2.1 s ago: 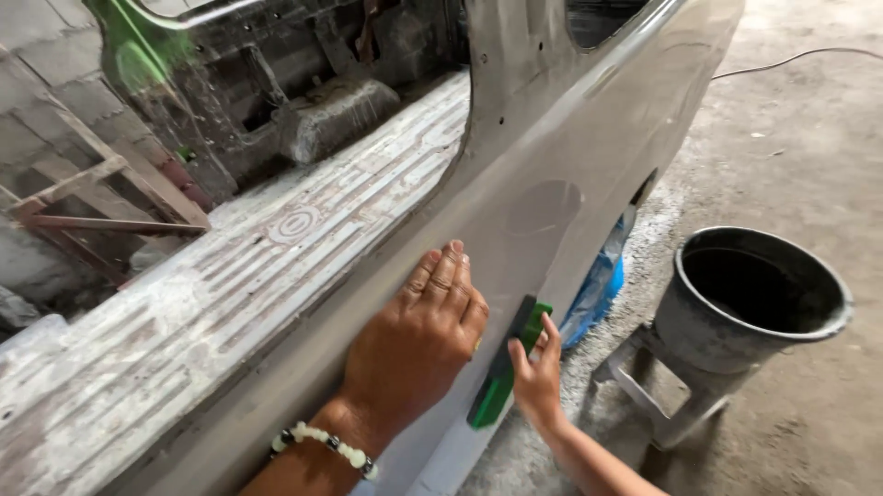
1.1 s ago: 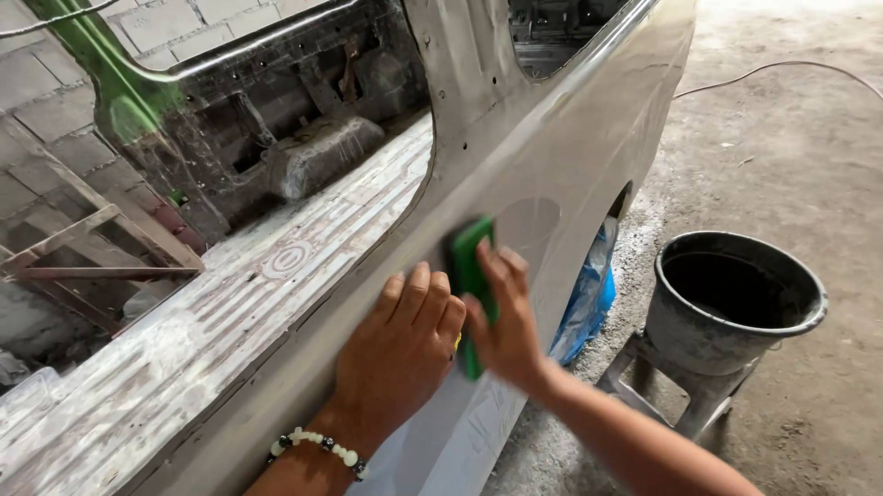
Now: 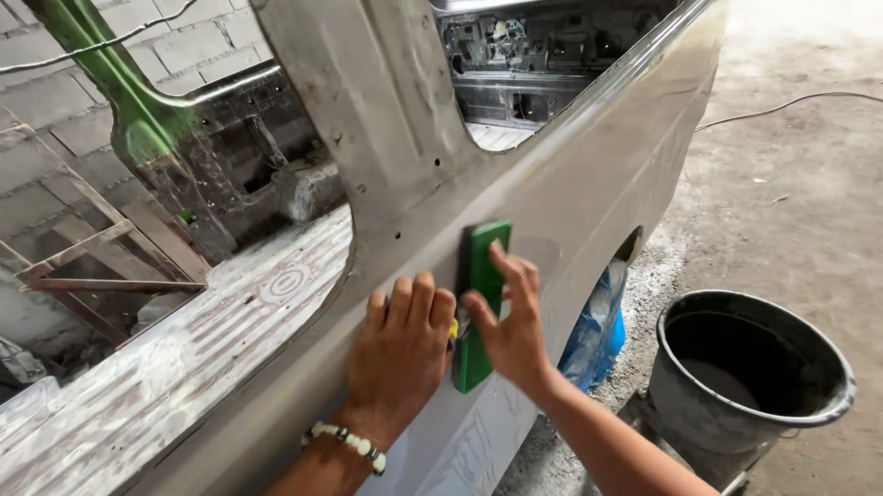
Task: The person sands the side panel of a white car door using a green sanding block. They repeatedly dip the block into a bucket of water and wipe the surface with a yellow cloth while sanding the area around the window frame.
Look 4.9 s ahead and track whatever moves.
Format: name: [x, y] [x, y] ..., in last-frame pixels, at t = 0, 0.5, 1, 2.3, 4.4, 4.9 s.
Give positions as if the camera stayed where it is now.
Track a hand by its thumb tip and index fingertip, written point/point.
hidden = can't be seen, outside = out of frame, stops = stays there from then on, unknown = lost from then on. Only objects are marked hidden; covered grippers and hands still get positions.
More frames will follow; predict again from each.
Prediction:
green sanding block: [480, 306] [513, 246] [531, 283] [529, 439] [722, 435] [693, 445]
yellow and gray cloth: [451, 333] [497, 249] [497, 264] [509, 388] hidden hidden
left hand: [441, 330]/[433, 292] [489, 243]/[485, 207] [502, 271]/[491, 221] [522, 380]/[513, 361] unknown
right hand: [485, 268]/[511, 226] [504, 237]/[526, 191] [522, 274]/[546, 249] [530, 401]/[548, 378] [730, 437]/[735, 442] [695, 444]/[704, 450]

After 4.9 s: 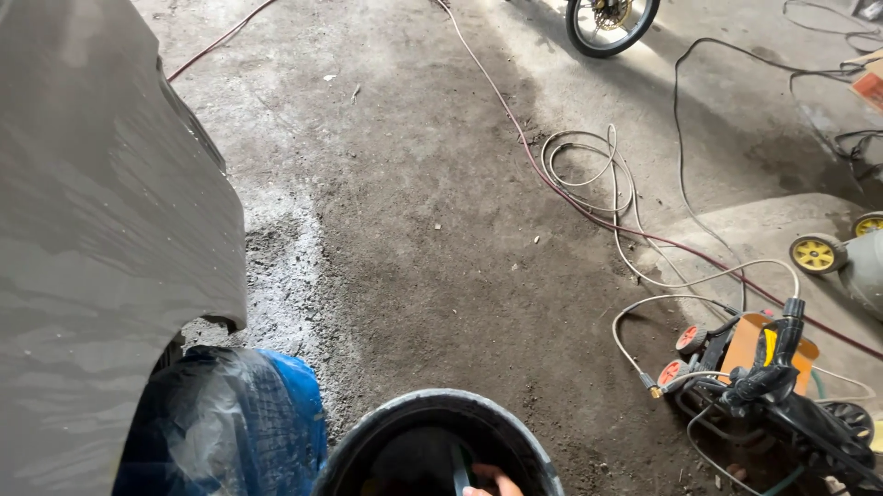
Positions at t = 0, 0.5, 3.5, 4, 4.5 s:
green sanding block: [465, 479] [488, 495] hidden [451, 480] outside
yellow and gray cloth: hidden hidden [411, 483] outside outside
right hand: [465, 487]/[475, 464] [488, 461]/[476, 469] unknown

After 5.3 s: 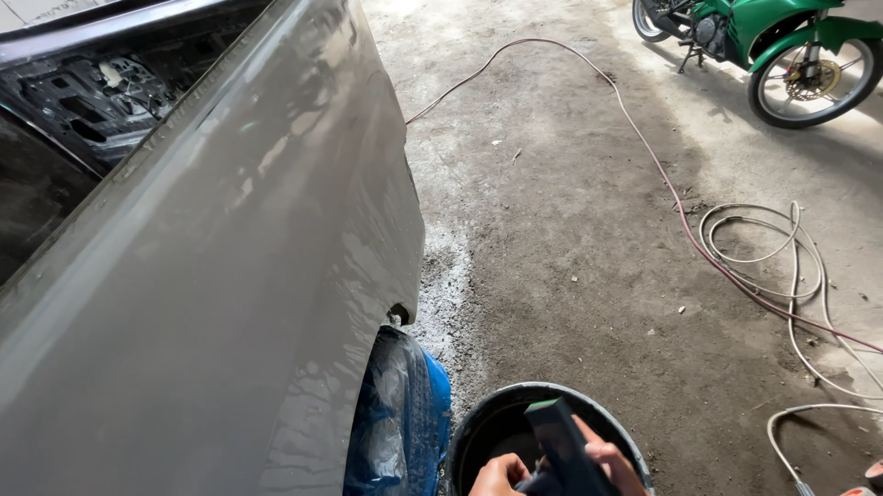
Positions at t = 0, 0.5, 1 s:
yellow and gray cloth: [531, 484] [528, 465] [521, 460]
left hand: [532, 494]/[522, 476] [529, 463]/[529, 446] [524, 459]/[519, 437]

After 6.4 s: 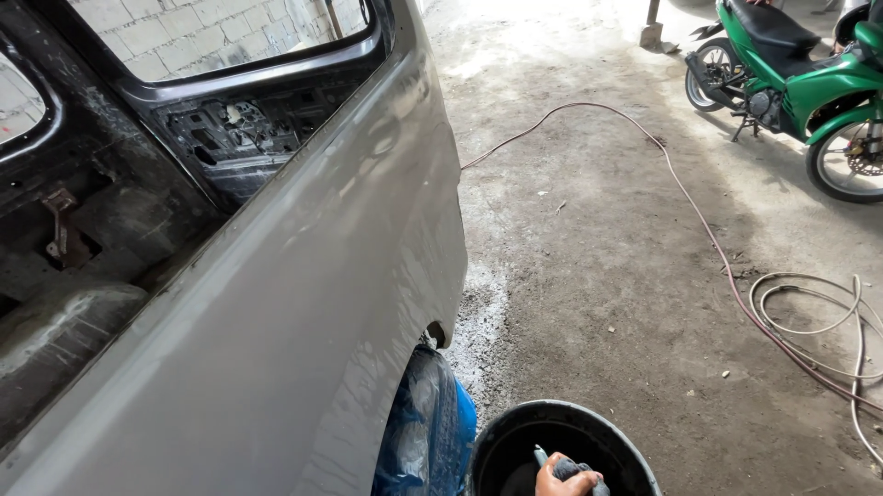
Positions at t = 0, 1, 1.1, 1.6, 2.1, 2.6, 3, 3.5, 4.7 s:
green sanding block: hidden outside [561, 487] [530, 490] outside outside outside outside outside
yellow and gray cloth: [577, 477] [560, 478] [554, 477] outside outside outside outside [262, 391] outside
left hand: [591, 474]/[579, 473] [576, 470]/[562, 467] [567, 469]/[552, 465] [515, 485]/[502, 482] outside outside outside [271, 424]/[284, 393] outside

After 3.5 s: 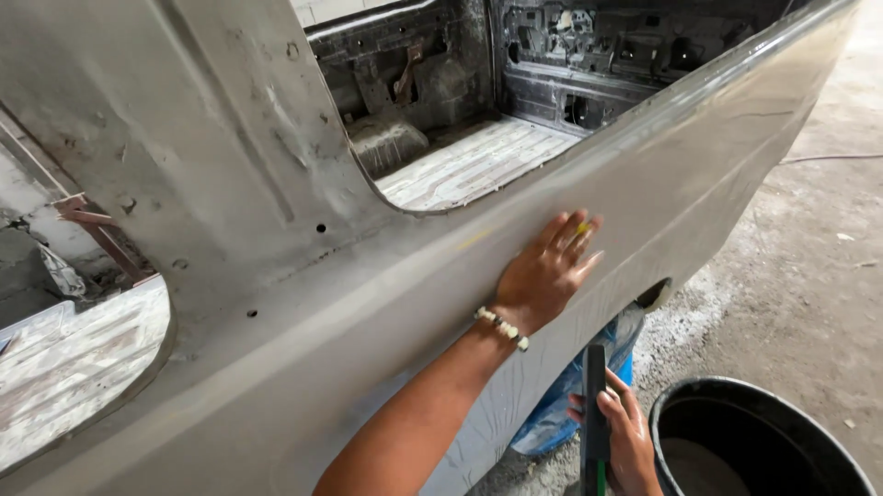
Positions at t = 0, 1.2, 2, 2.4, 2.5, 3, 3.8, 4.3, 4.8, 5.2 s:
green sanding block: [595, 424] [540, 489] [589, 481] [569, 473] [576, 457] [524, 343] [431, 383] [471, 354] [476, 328] [440, 398]
yellow and gray cloth: [577, 241] [493, 477] [435, 401] [575, 266] [574, 296] [421, 341] [397, 342] [394, 353] [393, 350] hidden
left hand: [569, 268]/[592, 254] [503, 479]/[518, 461] [464, 401]/[446, 375] [577, 275]/[610, 246] [569, 318]/[588, 288] [418, 375]/[442, 330] [403, 372]/[413, 317] [403, 393]/[408, 321] [400, 391]/[409, 331] [400, 392]/[415, 344]
right hand: [603, 393]/[600, 370] [552, 440]/[500, 433] [596, 438]/[554, 440] [574, 420]/[533, 424] [590, 409]/[552, 407] [510, 336]/[541, 307] [442, 345]/[457, 315] [468, 323]/[489, 290] [463, 321]/[488, 289] [437, 386]/[462, 351]

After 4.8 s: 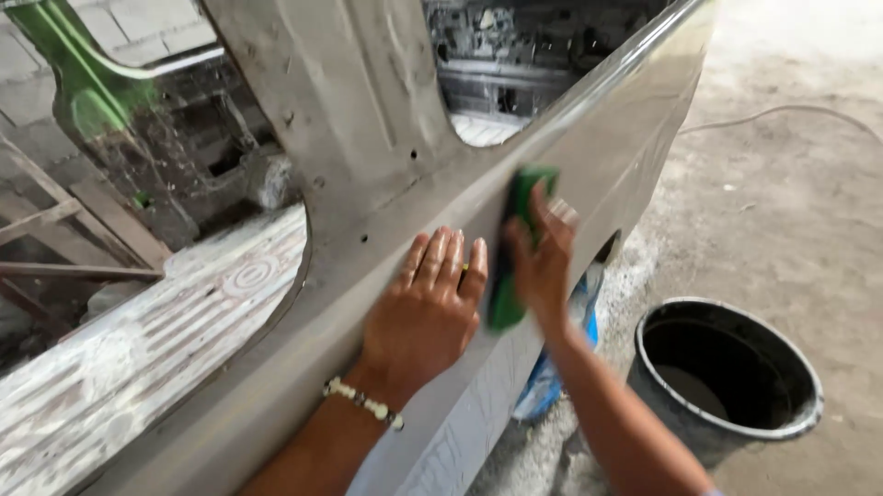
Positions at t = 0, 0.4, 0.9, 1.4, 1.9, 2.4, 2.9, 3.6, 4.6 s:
green sanding block: [519, 251] [497, 325] [495, 359] [534, 326] [542, 312] [561, 278] [604, 217] [593, 182] [561, 203]
yellow and gray cloth: [464, 270] hidden hidden hidden hidden hidden [570, 218] [577, 192] [572, 180]
left hand: [475, 310]/[478, 246] [477, 309]/[484, 260] [482, 309]/[484, 265] [484, 314]/[485, 278] [487, 314]/[494, 270] [556, 250]/[557, 208] [576, 236]/[579, 183] [583, 208]/[605, 157] [576, 193]/[564, 133]
right hand: [504, 249]/[524, 211] [489, 318]/[510, 276] [496, 344]/[522, 307] [520, 311]/[544, 284] [536, 300]/[561, 273] [561, 265]/[585, 232] [592, 212]/[613, 180] [589, 181]/[610, 140] [557, 215]/[572, 181]

